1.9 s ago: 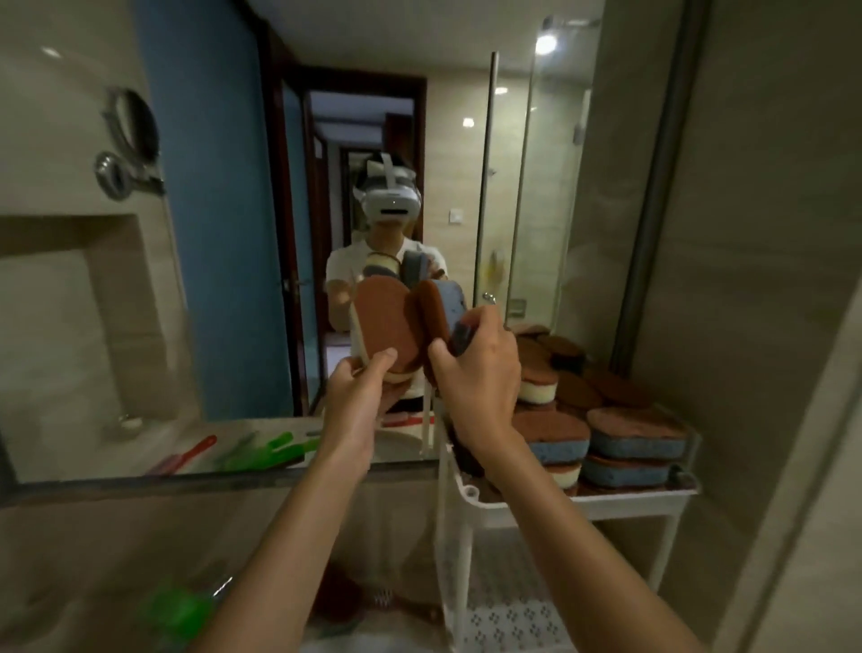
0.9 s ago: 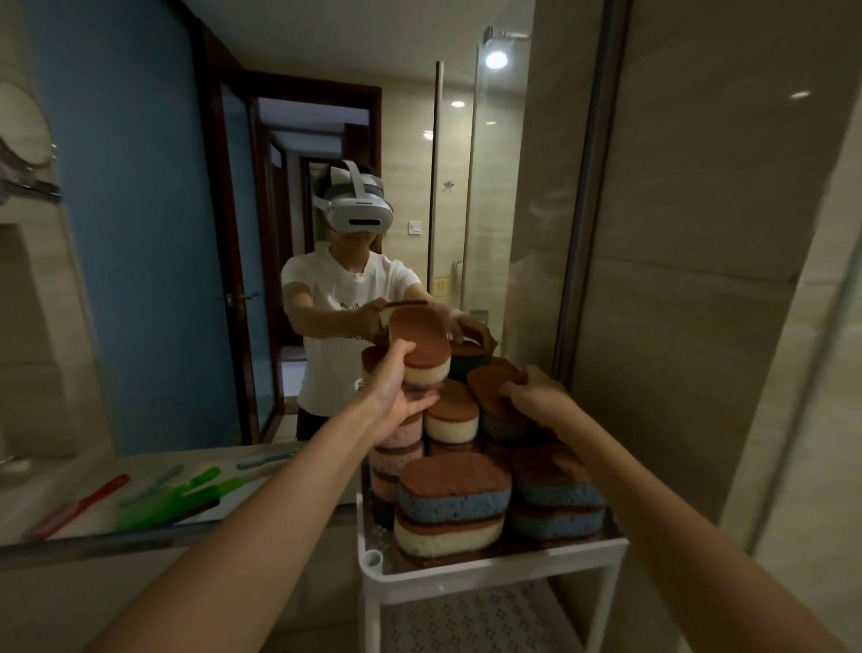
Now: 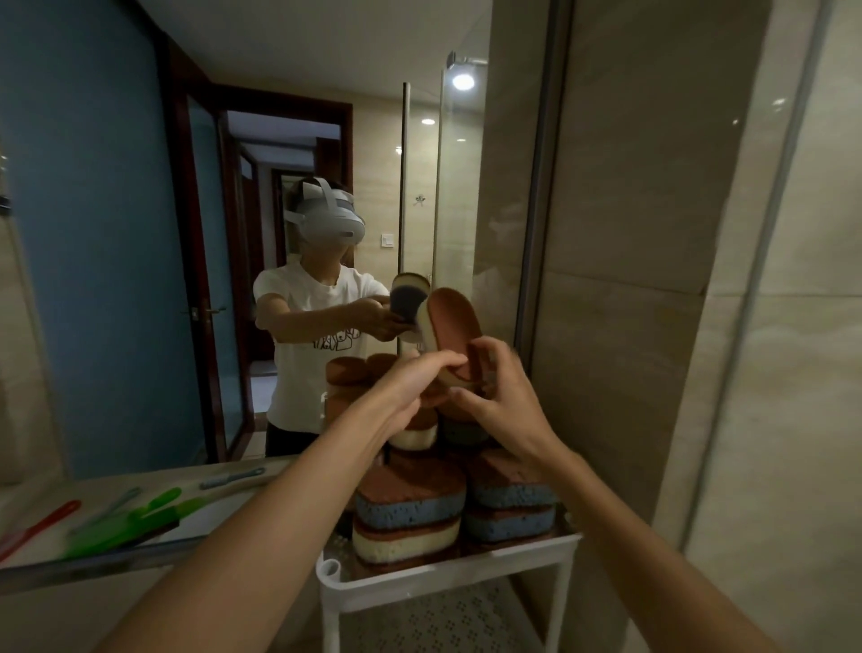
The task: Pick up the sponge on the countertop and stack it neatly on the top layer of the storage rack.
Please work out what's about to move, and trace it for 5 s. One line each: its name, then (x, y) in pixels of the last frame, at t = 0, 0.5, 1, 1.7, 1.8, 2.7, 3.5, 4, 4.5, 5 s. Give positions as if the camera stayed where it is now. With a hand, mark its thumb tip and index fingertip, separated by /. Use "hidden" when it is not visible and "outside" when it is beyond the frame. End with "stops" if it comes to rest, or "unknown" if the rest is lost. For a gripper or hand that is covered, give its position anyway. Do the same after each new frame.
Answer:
yellow and brown sponge: (451, 335) (516, 386) (506, 403) stops
blue and brown sponge: hidden hidden hidden hidden hidden outside outside outside (161, 499) (392, 440)
blue and brown sponge: outside outside outside outside outside outside outside outside (279, 444) (533, 405)
left hand: (466, 357)/(458, 358) (480, 400)/(465, 377) (479, 425)/(460, 397) (307, 372)/(325, 386) (234, 440)/(248, 452) outside outside outside (152, 559)/(95, 531) (344, 480)/(351, 433)
right hand: (449, 383)/(466, 338) (513, 393)/(515, 364) (486, 417)/(483, 396) (356, 427)/(348, 422) (281, 495)/(271, 494) outside outside outside (265, 526)/(269, 465) (562, 393)/(573, 405)

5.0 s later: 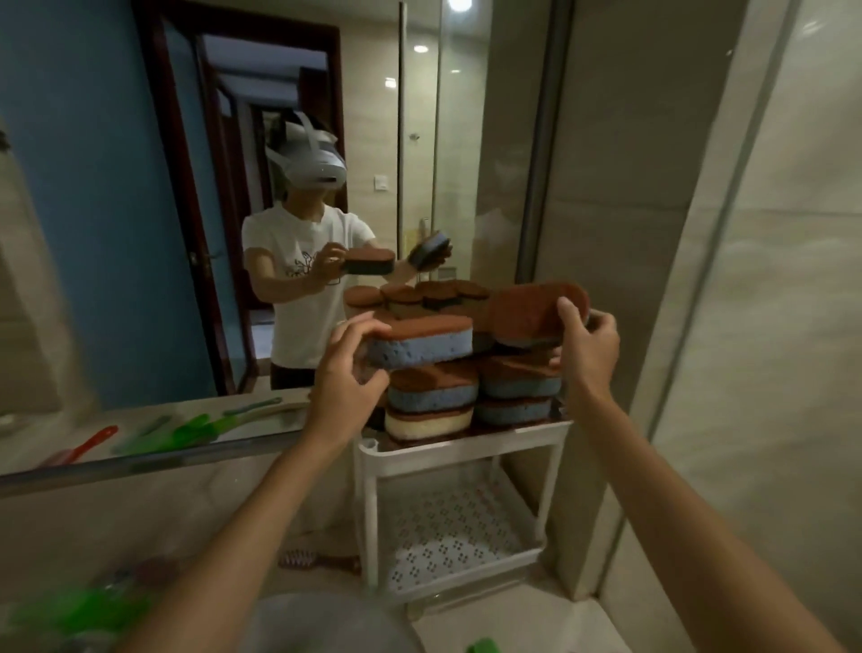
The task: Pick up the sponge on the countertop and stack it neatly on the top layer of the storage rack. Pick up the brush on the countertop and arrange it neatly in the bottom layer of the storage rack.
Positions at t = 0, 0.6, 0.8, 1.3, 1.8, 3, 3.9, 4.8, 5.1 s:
blue and brown sponge: (419, 341) (434, 363) (434, 363) (433, 358) (432, 361) (428, 361) (430, 375) stops
blue and brown sponge: (536, 315) (518, 350) (517, 352) (516, 352) (518, 351) (512, 351) (517, 361) stops
translucent green brush: (483, 646) (483, 646) (483, 646) (483, 646) (483, 646) (483, 646) outside outside outside
left hand: (383, 369)/(390, 328) (393, 388)/(408, 353) (423, 380)/(404, 337) (421, 371)/(394, 333) (430, 391)/(394, 347) (419, 383)/(387, 352) outside outside outside
right hand: (564, 298)/(572, 309) (547, 326)/(557, 339) (550, 329)/(554, 354) (523, 337)/(538, 322) (527, 345)/(557, 323) (521, 346)/(547, 320) outside outside outside

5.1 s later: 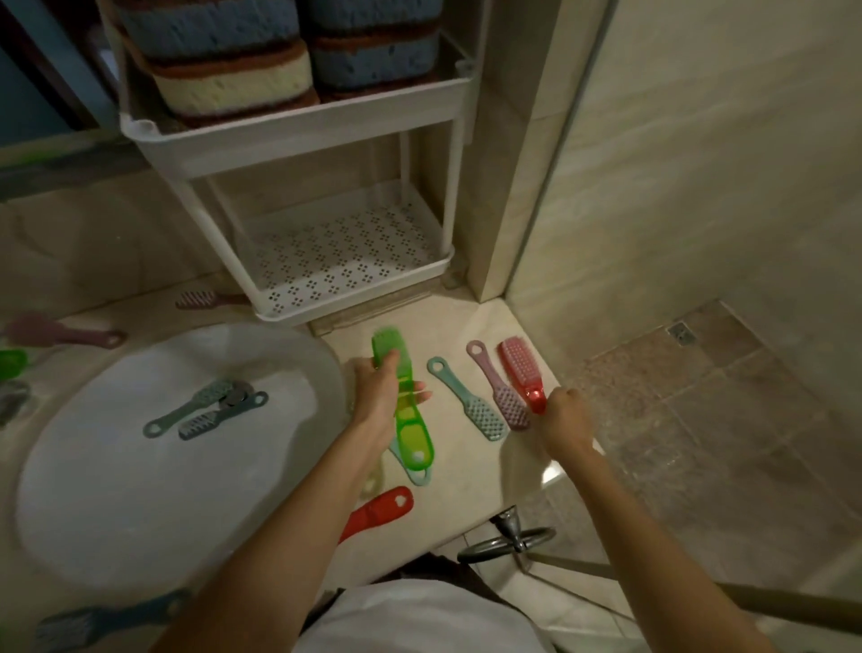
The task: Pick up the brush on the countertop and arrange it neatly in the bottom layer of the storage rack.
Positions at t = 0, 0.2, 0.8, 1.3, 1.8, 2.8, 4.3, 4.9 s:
translucent green brush: (404, 399) (405, 383) (357, 287) (301, 250) (306, 252) (269, 248) (278, 265) (278, 265)
translucent red brush: (531, 388) (531, 378) (452, 298) (363, 225) (360, 232) (308, 257) stops
translucent red brush: (373, 514) (373, 514) (373, 514) hidden hidden hidden (298, 497) (35, 541)
left hand: (397, 349)/(396, 355) (426, 357)/(405, 350) (373, 297)/(365, 285) (321, 266)/(304, 266) (324, 261)/(307, 278) (289, 264)/(292, 271) (180, 500)/(187, 485) outside
right hand: (532, 408)/(553, 404) (531, 404)/(555, 400) (446, 323)/(451, 331) (360, 251)/(380, 254) (365, 246)/(374, 242) (320, 264)/(317, 266) (315, 508)/(314, 482) outside/(4, 563)

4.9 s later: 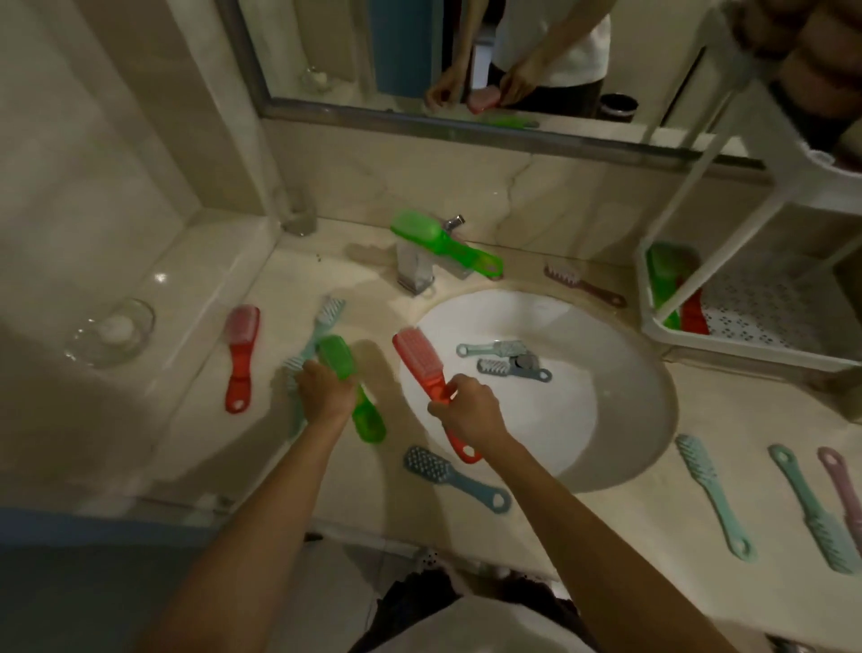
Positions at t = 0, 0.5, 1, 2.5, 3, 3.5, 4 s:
translucent red brush: (436, 390) (433, 363) (530, 331) (784, 313) (764, 312) (734, 308) (758, 298)
translucent green brush: (350, 388) (333, 359) (451, 346) (731, 306) (718, 305) (709, 301) (721, 294)
left hand: (354, 375)/(318, 374) (345, 384)/(311, 354) (458, 352)/(454, 337) (736, 289)/(727, 291) (715, 300)/(711, 306) (697, 301)/(689, 312) (740, 290)/(734, 297)
right hand: (432, 403)/(444, 396) (427, 376)/(440, 372) (522, 348)/(537, 345) (783, 305)/(787, 317) (780, 305)/(774, 307) (753, 299)/(748, 298) (784, 307)/(772, 307)

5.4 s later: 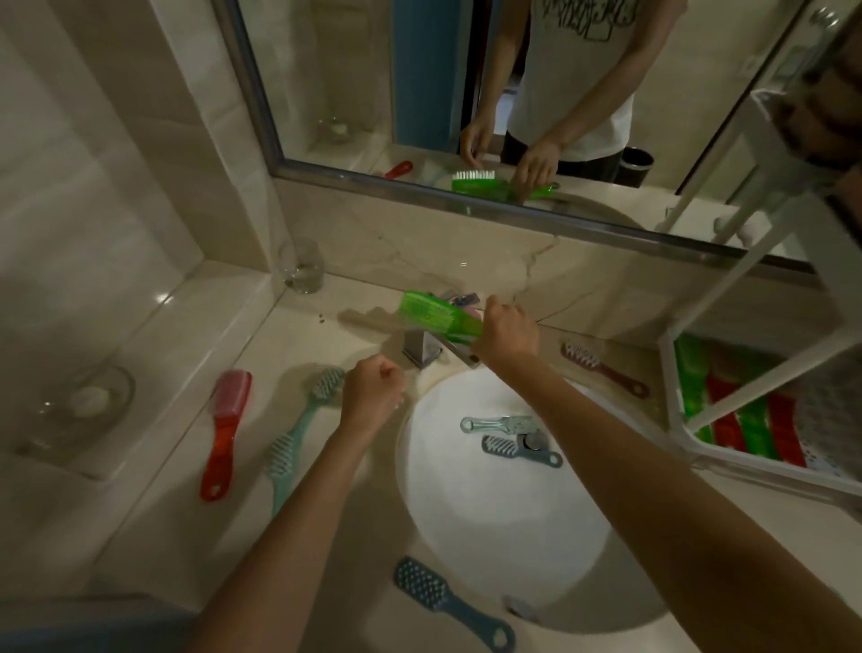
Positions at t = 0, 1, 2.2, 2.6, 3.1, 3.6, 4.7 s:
translucent green brush: (454, 320) (310, 400) outside outside (820, 412) (828, 414) (828, 414)
translucent red brush: (225, 434) (220, 419) (832, 537) (848, 449) (823, 432) (833, 416) outside
left hand: (399, 371)/(406, 379) (227, 446)/(202, 427) (778, 508)/(793, 512) (796, 428)/(810, 436) (779, 421)/(805, 431) (801, 406)/(805, 395) (762, 418)/(749, 416)
right hand: (482, 335)/(492, 311) (331, 429)/(343, 422) (846, 542)/(857, 537) outside (830, 430)/(823, 427) (828, 445)/(840, 440) (850, 447)/(841, 440)

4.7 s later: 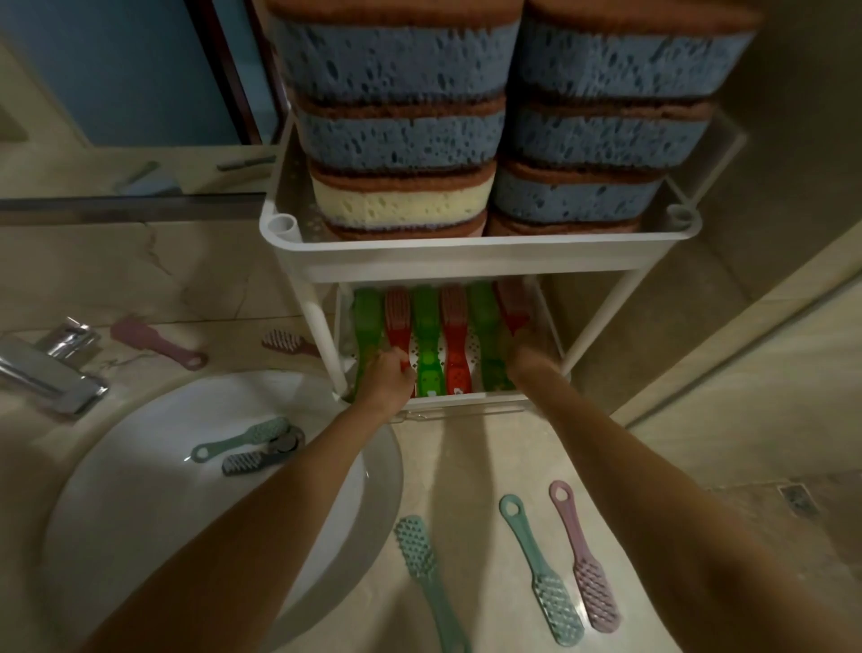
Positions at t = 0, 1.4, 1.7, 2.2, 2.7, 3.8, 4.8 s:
mint green scrub brush: (430, 582) (430, 582) (430, 582) (416, 573) (401, 540) (326, 461) (333, 466)
pink scrub brush: (583, 556) (583, 556) (583, 556) (583, 556) (583, 556) (415, 398) (398, 392)
left hand: (404, 359)/(408, 357) (403, 373)/(412, 361) (406, 385)/(414, 376) (361, 564)/(364, 554) (398, 527)/(380, 516) (312, 439)/(292, 435) (317, 443)/(305, 437)
right hand: (510, 354)/(513, 348) (516, 364)/(516, 343) (497, 422)/(494, 414) (422, 598)/(432, 587) (504, 550)/(507, 538) (446, 365)/(448, 367) (427, 388)/(419, 381)

